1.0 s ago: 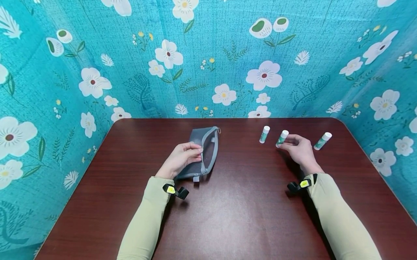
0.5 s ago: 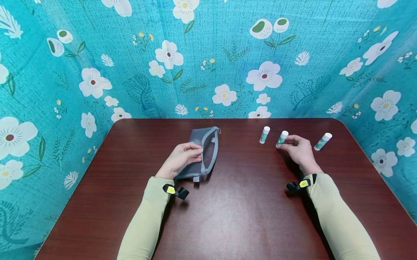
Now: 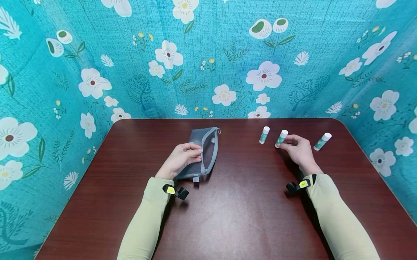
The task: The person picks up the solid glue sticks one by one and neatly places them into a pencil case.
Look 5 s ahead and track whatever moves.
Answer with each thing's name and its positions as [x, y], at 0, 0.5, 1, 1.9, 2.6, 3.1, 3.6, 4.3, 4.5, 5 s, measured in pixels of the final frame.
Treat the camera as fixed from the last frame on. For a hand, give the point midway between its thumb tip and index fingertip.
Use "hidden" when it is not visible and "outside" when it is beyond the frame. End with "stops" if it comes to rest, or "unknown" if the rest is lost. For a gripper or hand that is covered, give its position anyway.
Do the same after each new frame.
white and green glue stick: [281, 139] [281, 137] [279, 134] [271, 130] [261, 129] [254, 130] [245, 129] [233, 133] [229, 134] [223, 138]
right hand: [285, 141] [285, 139] [283, 136] [274, 133] [265, 131] [257, 133] [249, 133] [237, 135] [233, 137] [227, 141]

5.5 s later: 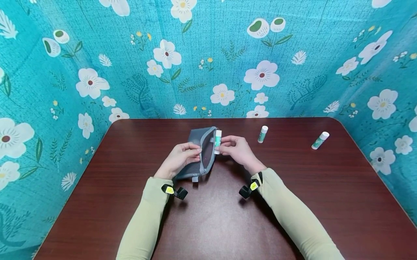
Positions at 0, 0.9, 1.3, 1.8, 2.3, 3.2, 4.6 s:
white and green glue stick: [218, 142] [213, 148] [210, 150] hidden hidden hidden hidden
right hand: [221, 145] [216, 150] [215, 151] [215, 148] [218, 145] [227, 139] [246, 130]

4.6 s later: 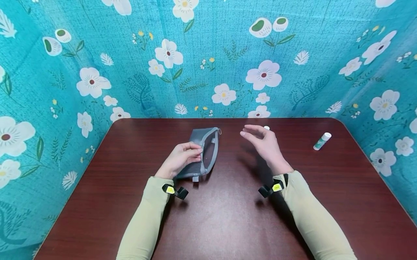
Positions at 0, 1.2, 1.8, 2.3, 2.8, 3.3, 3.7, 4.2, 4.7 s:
right hand: [248, 130] [270, 122] [275, 124] [273, 130] [268, 135] [266, 136] [265, 138] stops

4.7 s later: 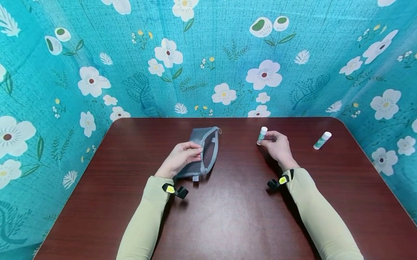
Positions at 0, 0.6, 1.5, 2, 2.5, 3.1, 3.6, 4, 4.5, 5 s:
white and green glue stick: [261, 136] [260, 134] [254, 132] [250, 131] [246, 130] [242, 130] [237, 129] [233, 130] [226, 133] [223, 135]
right hand: [265, 138] [264, 136] [257, 134] [254, 134] [250, 133] [246, 132] [241, 131] [237, 132] [230, 136] [227, 138]

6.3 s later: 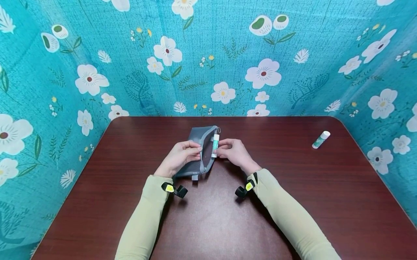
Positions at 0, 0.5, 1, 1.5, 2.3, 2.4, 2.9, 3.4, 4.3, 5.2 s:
white and green glue stick: [215, 146] [214, 147] [214, 148] [205, 149] stops
right hand: [219, 148] [218, 149] [218, 150] [217, 149] [221, 144] [222, 143] [226, 141] [233, 137] [245, 131] [260, 127]

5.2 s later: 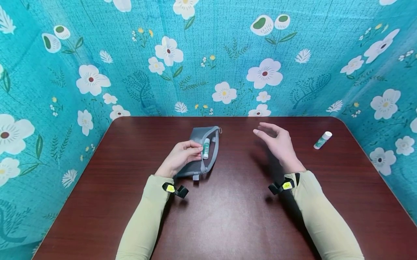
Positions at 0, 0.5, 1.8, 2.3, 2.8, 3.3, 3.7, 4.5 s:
right hand: [261, 128] [271, 125] [309, 119] [327, 117] [340, 118] [338, 125] [333, 132] [325, 140]

